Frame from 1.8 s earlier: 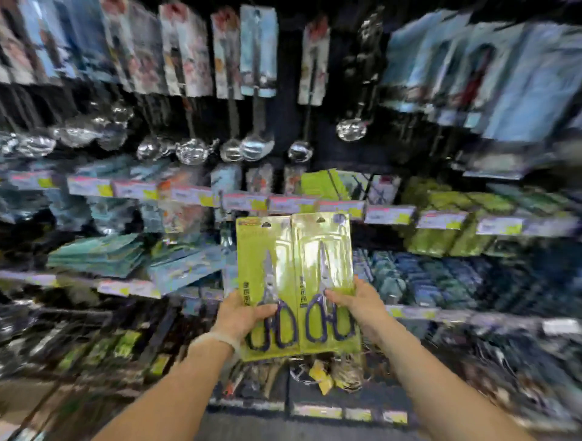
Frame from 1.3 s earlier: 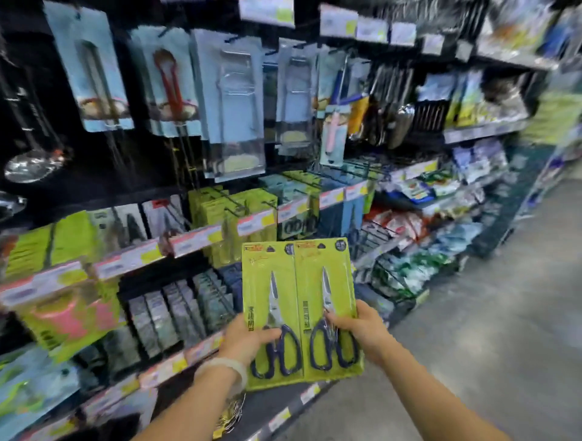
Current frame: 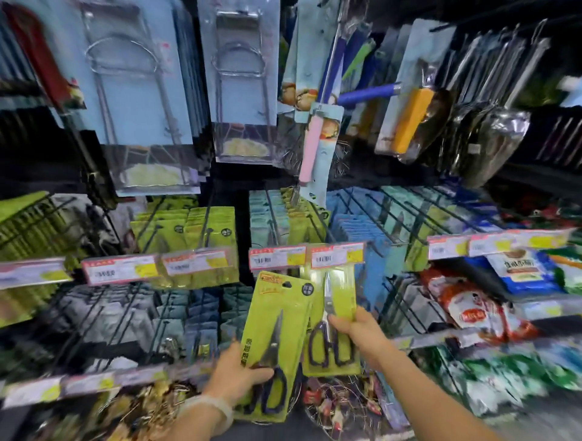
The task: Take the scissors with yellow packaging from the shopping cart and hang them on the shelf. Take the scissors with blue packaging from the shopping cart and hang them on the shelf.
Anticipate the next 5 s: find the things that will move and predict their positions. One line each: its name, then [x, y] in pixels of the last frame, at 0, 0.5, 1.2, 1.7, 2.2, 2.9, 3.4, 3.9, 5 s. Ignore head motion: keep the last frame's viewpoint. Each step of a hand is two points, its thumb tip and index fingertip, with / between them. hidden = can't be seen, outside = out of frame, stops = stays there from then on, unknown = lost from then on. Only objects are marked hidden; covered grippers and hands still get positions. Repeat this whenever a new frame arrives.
scissors in yellow packaging: [329, 314] [317, 251] hidden hidden hidden hidden hidden hidden hidden
scissors in yellow packaging: [273, 346] [288, 350] [331, 313] [330, 301] [320, 276] hidden hidden hidden hidden
left hand: [275, 371]/[263, 346] [292, 371]/[277, 353] [321, 321]/[316, 322] [318, 308]/[318, 306] [310, 284]/[290, 279] outside unknown
right hand: [326, 318]/[329, 312] [312, 324]/[312, 325] [343, 315]/[345, 310] [342, 302]/[345, 297] [331, 276]/[335, 278] outside outside unknown

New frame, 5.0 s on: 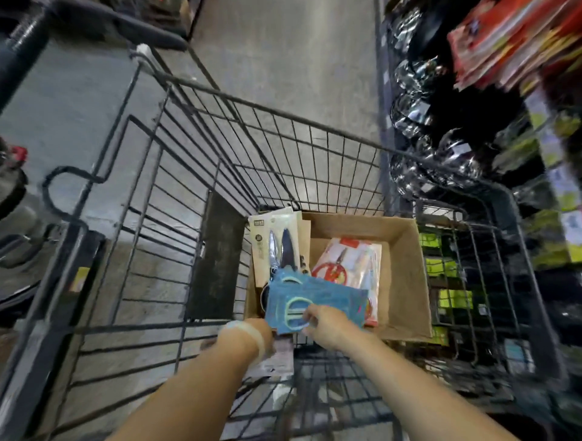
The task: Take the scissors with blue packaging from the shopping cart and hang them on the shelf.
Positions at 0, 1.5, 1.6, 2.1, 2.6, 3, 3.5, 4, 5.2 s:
scissors in blue packaging: hidden [256, 254] [252, 257] [247, 245] [322, 255] [448, 293] hidden hidden hidden
scissors in blue packaging: [318, 305] [318, 305] [318, 305] [294, 312] [354, 253] [478, 303] hidden hidden hidden
left hand: [274, 346]/[273, 329] [253, 277]/[240, 271] [248, 278]/[235, 273] [247, 269]/[235, 264] [331, 284]/[323, 273] [422, 336]/[432, 315] unknown
right hand: [303, 326]/[307, 317] [302, 355]/[284, 352] [300, 361]/[280, 357] [304, 282]/[299, 290] [388, 224]/[383, 228] outside/[573, 310] unknown

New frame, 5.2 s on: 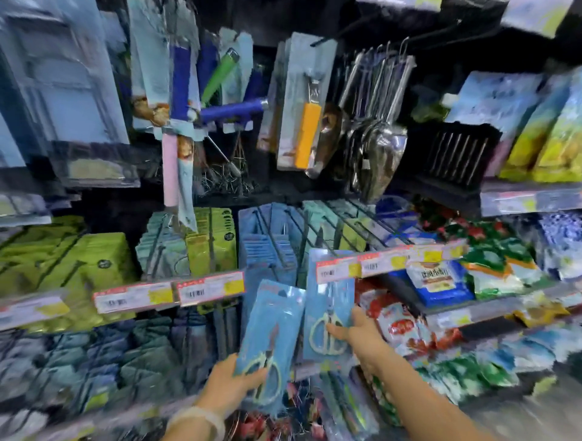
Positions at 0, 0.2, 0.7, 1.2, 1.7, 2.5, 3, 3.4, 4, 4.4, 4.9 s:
scissors in blue packaging: [270, 341] [286, 331] [292, 338] [327, 329] [333, 305] [318, 270] hidden hidden hidden hidden hidden
scissors in blue packaging: [329, 305] [328, 305] [324, 299] [313, 255] hidden hidden hidden hidden hidden hidden hidden
left hand: [270, 368]/[265, 358] [285, 363]/[281, 354] [293, 365]/[285, 360] [326, 350]/[315, 345] [327, 323]/[326, 325] [192, 401]/[154, 374] unknown
right hand: [324, 327]/[329, 311] [323, 328]/[333, 306] [324, 313]/[328, 297] [330, 321]/[331, 319] [335, 298]/[330, 286] [220, 400]/[221, 376] outside unknown

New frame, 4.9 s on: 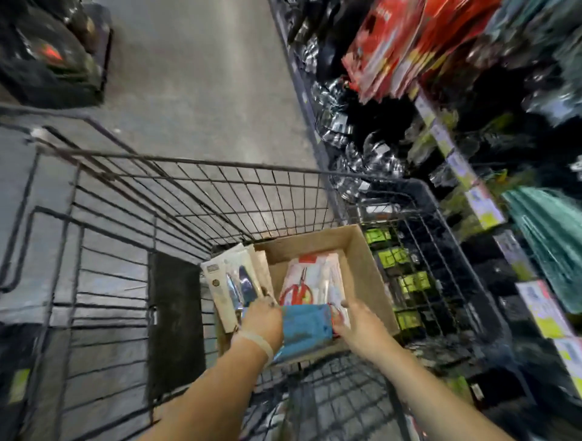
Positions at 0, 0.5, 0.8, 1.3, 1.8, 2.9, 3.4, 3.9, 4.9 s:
scissors in blue packaging: [298, 329] [296, 318] [321, 275] [368, 296] [375, 283] hidden hidden hidden hidden
scissors in blue packaging: hidden hidden [287, 343] [288, 326] [307, 294] hidden hidden hidden hidden
left hand: [278, 327]/[276, 309] [276, 316]/[274, 312] [308, 283]/[300, 281] [285, 332]/[285, 311] [302, 294]/[297, 290] unknown
right hand: [333, 324]/[339, 302] [325, 306]/[336, 286] [314, 289]/[320, 279] [361, 308]/[365, 295] [372, 291]/[374, 280] unknown

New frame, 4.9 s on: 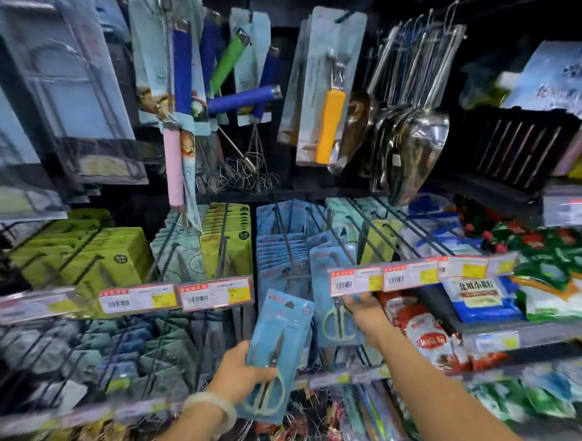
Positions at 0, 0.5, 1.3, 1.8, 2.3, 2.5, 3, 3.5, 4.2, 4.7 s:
scissors in blue packaging: [336, 296] [329, 274] hidden hidden hidden hidden hidden hidden hidden hidden
scissors in blue packaging: [276, 355] [302, 353] [343, 321] [334, 295] [315, 286] hidden hidden hidden hidden hidden
left hand: [274, 375]/[269, 353] [301, 372]/[293, 350] [329, 324]/[327, 318] [314, 337]/[288, 319] [143, 415]/[123, 366] outside unknown
right hand: [339, 296]/[341, 292] [335, 293]/[329, 295] [351, 313]/[346, 302] [330, 314]/[350, 298] [202, 395]/[209, 351] outside/[24, 408] outside unknown

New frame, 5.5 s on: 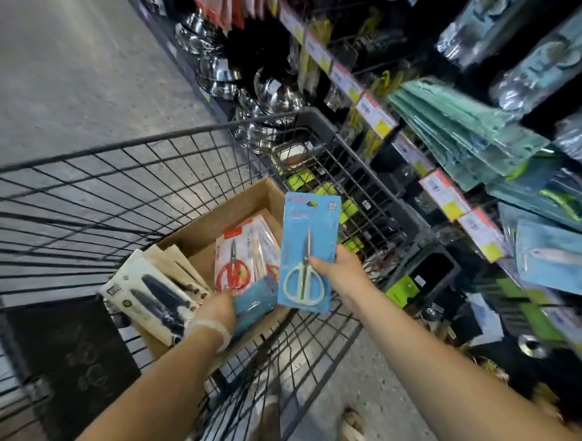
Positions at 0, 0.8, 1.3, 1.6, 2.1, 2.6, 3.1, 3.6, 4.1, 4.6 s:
scissors in blue packaging: [308, 252] outside hidden hidden hidden hidden hidden hidden hidden hidden
scissors in blue packaging: [250, 305] outside hidden hidden hidden hidden hidden hidden hidden hidden
left hand: [233, 304]/[230, 291] outside unknown
right hand: [310, 260]/[309, 248] outside unknown

